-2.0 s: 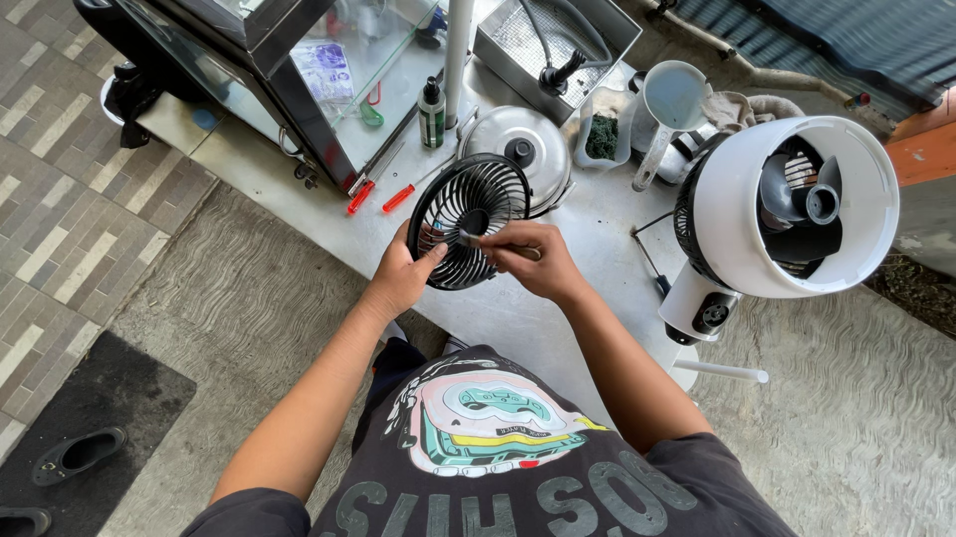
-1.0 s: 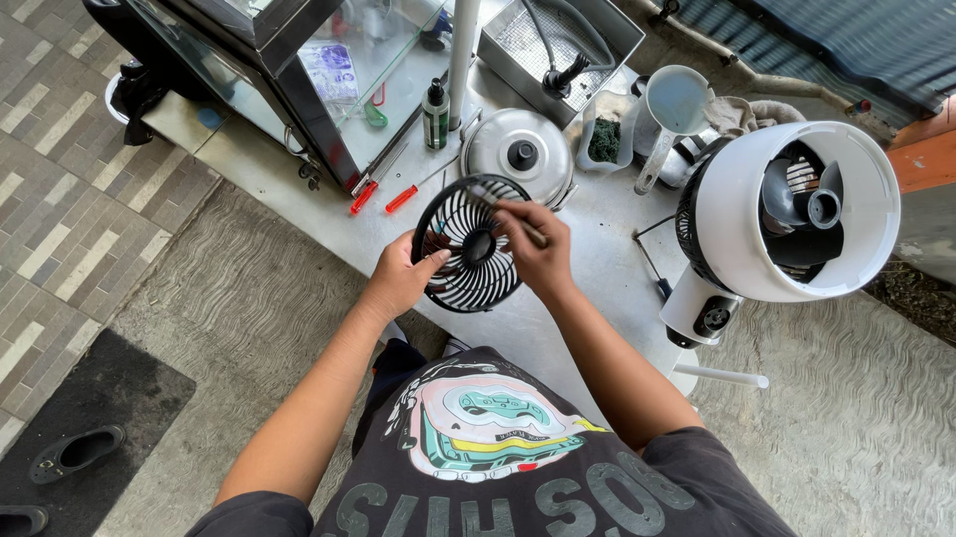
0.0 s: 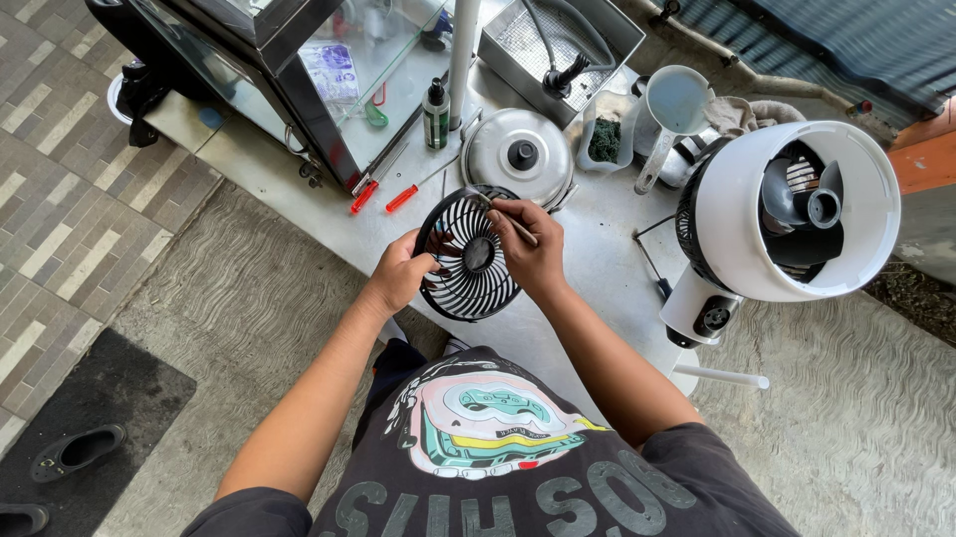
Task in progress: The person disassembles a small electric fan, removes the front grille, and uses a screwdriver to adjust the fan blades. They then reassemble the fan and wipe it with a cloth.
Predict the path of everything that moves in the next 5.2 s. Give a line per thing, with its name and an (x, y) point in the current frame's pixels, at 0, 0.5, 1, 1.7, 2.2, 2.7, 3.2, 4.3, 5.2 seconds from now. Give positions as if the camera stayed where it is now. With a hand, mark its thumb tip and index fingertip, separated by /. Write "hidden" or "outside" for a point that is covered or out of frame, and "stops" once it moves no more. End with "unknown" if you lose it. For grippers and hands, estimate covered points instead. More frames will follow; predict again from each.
black round fan grille: (474, 254) (472, 260) (470, 255) (470, 251) (469, 251) (463, 245) (457, 240) (452, 238) (439, 228)
small wooden-handled brush: (505, 218) (456, 263) (453, 262) (466, 254) (492, 214) (463, 284) (472, 272) (508, 208) (513, 215)
left hand: (433, 260)/(447, 249) (424, 224)/(437, 245) (420, 217)/(431, 246) (417, 211)/(425, 242) (413, 211)/(421, 243) (406, 202)/(419, 233) (397, 202)/(416, 229) (398, 215)/(412, 241) (374, 213)/(390, 244)
right hand: (494, 214)/(493, 204) (460, 273)/(451, 260) (452, 275)/(448, 266) (462, 264)/(461, 258) (483, 215)/(479, 203) (466, 292)/(455, 286) (462, 283)/(451, 271) (509, 202)/(503, 195) (516, 211)/(509, 208)

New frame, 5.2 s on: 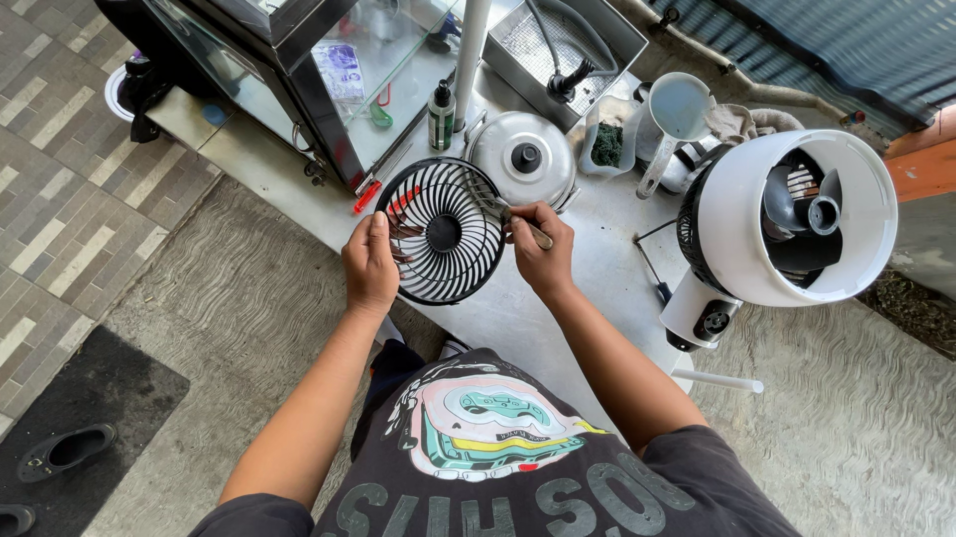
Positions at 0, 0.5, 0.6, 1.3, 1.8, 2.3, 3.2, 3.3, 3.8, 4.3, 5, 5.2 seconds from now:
black round fan grille: (441, 231) (468, 244) (454, 235) (458, 228) (466, 237) (449, 244) (419, 188) (420, 194) (423, 195) (420, 192) (428, 192) (436, 206)
small wooden-handled brush: (514, 219) (494, 234) (506, 227) (492, 239) (482, 247) (509, 223) (442, 251) (455, 227) (438, 249) (454, 242) (455, 250) (493, 217)
left hand: (376, 215)/(391, 246) (417, 221)/(425, 246) (395, 217)/(410, 238) (397, 211)/(410, 235) (415, 217)/(429, 236) (412, 216)/(407, 232) (386, 149)/(383, 156) (393, 153)/(389, 160) (396, 150)/(393, 160) (391, 148)/(389, 159) (401, 147)/(398, 156) (414, 158)/(410, 167)
right hand: (517, 216)/(510, 213) (487, 226)/(483, 219) (501, 224)/(497, 218) (484, 232)/(482, 224) (472, 246)/(466, 234) (500, 232)/(490, 215) (431, 259)/(430, 251) (443, 230)/(437, 220) (424, 254)/(422, 244) (443, 243)/(437, 234) (444, 254)/(446, 246) (481, 214)/(479, 206)

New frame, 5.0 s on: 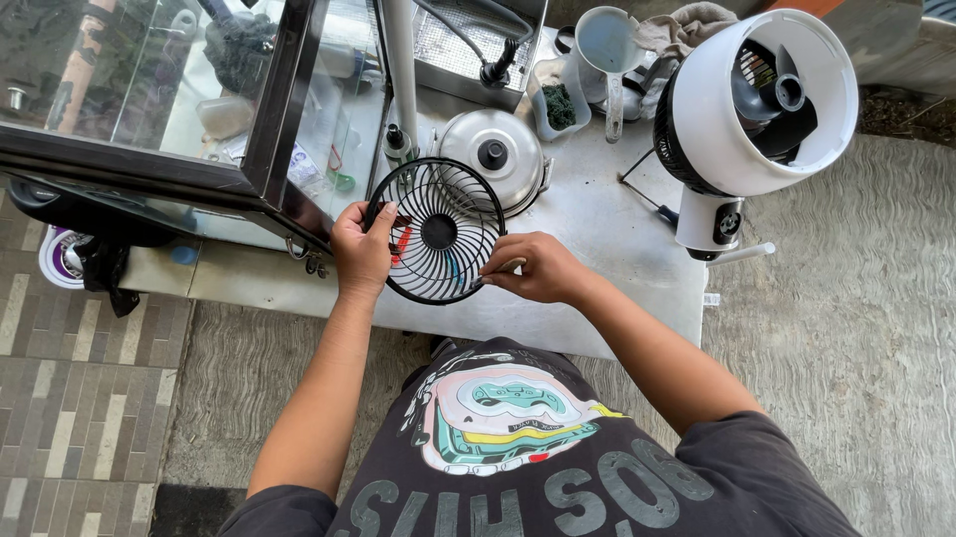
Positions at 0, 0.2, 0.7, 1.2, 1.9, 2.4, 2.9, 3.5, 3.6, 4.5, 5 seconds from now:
black round fan grille: (436, 231) (450, 240) (450, 225) (464, 211) (476, 182) (466, 176) (461, 176) (452, 175) (451, 173) (460, 174) (465, 176)
small wooden-handled brush: (494, 274) (514, 226) (522, 257) (537, 246) (528, 232) (557, 180) (519, 207) (513, 204) (541, 183) (481, 247) (484, 245)
left hand: (392, 203)/(391, 212) (409, 208)/(407, 217) (403, 201)/(403, 213) (416, 187)/(415, 199) (429, 177)/(419, 181) (430, 199)/(413, 177) (429, 200)/(420, 183) (429, 206)/(412, 186) (427, 206)/(412, 188) (437, 203)/(422, 187) (443, 204)/(427, 186)
right hand: (487, 282)/(485, 275) (501, 229)/(496, 224) (511, 265)/(508, 259) (523, 252)/(524, 249) (516, 234)/(515, 227) (543, 182)/(542, 175) (510, 205)/(506, 197) (506, 203)/(502, 192) (524, 181)/(523, 170) (475, 249)/(468, 236) (476, 242)/(468, 229)

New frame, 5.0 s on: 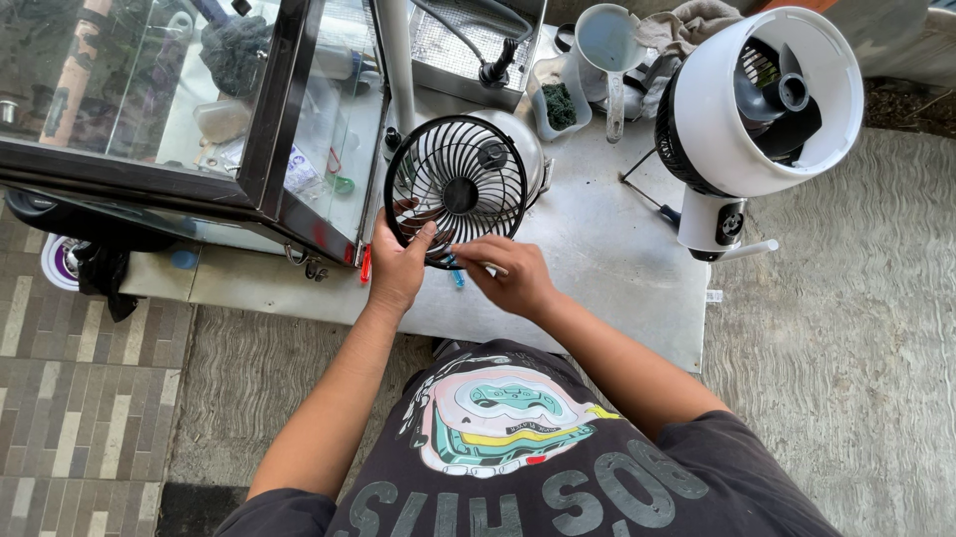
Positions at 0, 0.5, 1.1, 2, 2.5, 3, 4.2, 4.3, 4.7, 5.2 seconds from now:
black round fan grille: (456, 192) (450, 200) (452, 207) (445, 194) (435, 203) (467, 233) stops
small wooden-handled brush: (474, 264) (493, 236) (500, 248) (466, 258) (502, 253) (459, 259) (483, 255) (485, 258) (492, 256) (496, 250)
left hand: (433, 221)/(418, 202) (424, 228)/(411, 210) (427, 230)/(415, 213) (423, 230)/(411, 218) (378, 208)/(394, 210) (421, 218)/(431, 228) (419, 219)/(429, 232) (416, 216)/(427, 229) (419, 219)/(426, 236) (411, 219)/(429, 229)
right hand: (466, 261)/(457, 248) (481, 238)/(468, 228) (488, 249)/(480, 241) (452, 263)/(446, 253) (488, 258)/(475, 248) (454, 271)/(442, 259) (478, 264)/(467, 256) (476, 269)/(464, 262) (484, 267)/(473, 260) (484, 262)/(474, 256)

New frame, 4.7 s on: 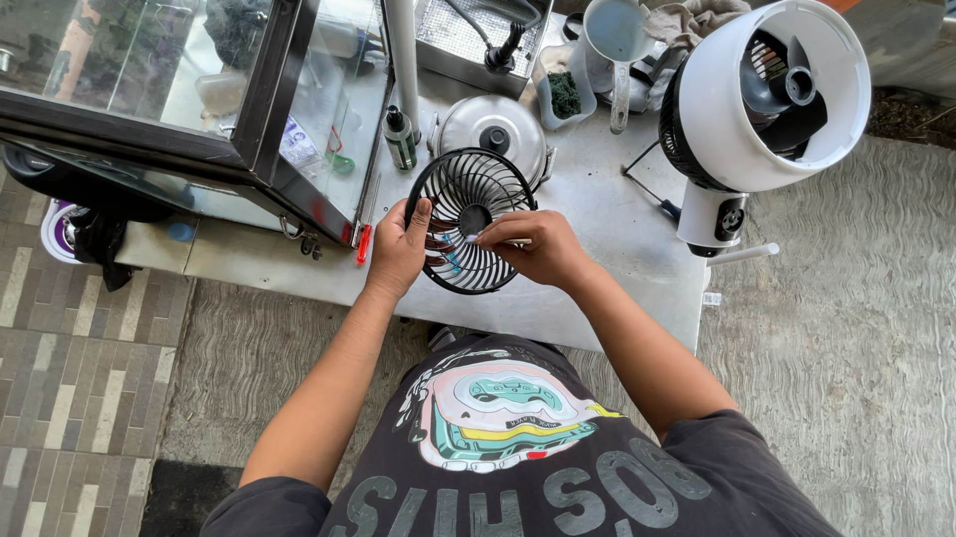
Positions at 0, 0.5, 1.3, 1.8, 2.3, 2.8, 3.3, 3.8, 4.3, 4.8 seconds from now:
black round fan grille: (472, 219) (474, 222) (489, 249) (482, 245) (482, 252) (483, 251) (458, 216) (440, 218) (410, 289) (397, 336)
small wooden-handled brush: (499, 242) (503, 235) (481, 260) (489, 272) (501, 262) (503, 242) (552, 219) (559, 226) (486, 196) (380, 210)
left hand: (428, 201)/(434, 219) (420, 201)/(437, 213) (429, 203)/(439, 237) (417, 200)/(429, 235) (420, 208)/(432, 241) (425, 212)/(438, 241) (401, 208)/(410, 217) (397, 228)/(395, 226) (374, 307)/(373, 307) (364, 353)/(362, 350)
right hand: (490, 252)/(479, 244) (491, 247)/(481, 240) (478, 270)/(464, 262) (482, 281)/(465, 274) (488, 271)/(473, 264) (499, 250)/(483, 239) (542, 217)/(539, 222) (553, 223)/(550, 224) (476, 207)/(472, 201) (415, 214)/(408, 202)

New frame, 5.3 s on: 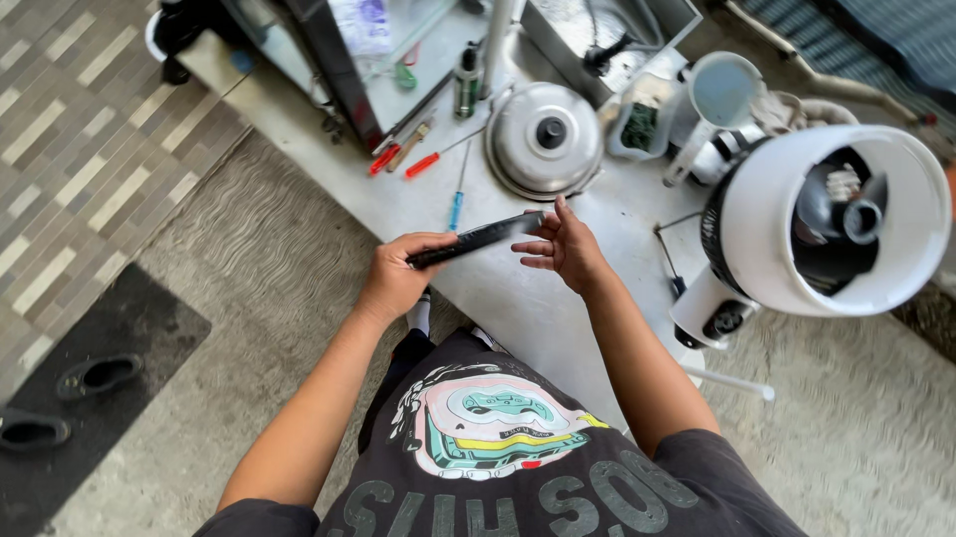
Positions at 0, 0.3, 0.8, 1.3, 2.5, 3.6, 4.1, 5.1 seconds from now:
black round fan grille: (475, 239) (542, 260) (556, 265) (558, 263) (546, 205) (564, 273) (552, 280) (315, 291)
dark green spray bottle: (466, 82) (466, 82) (466, 82) (466, 82) (489, 72) (602, 329) (602, 307) (434, 320)
left hand: (451, 258)/(453, 239) (483, 272)/(512, 254) (484, 261)/(504, 217) (486, 251)/(494, 226) (473, 88)/(478, 31) (524, 245)/(520, 220) (503, 270)/(500, 277) (273, 305)/(286, 303)
right hand: (559, 197)/(528, 216) (597, 259)/(588, 237) (592, 287)/(596, 267) (599, 273)/(608, 261) (476, 64)/(502, 33) (612, 295)/(611, 297) (607, 280)/(610, 270) (334, 310)/(359, 315)

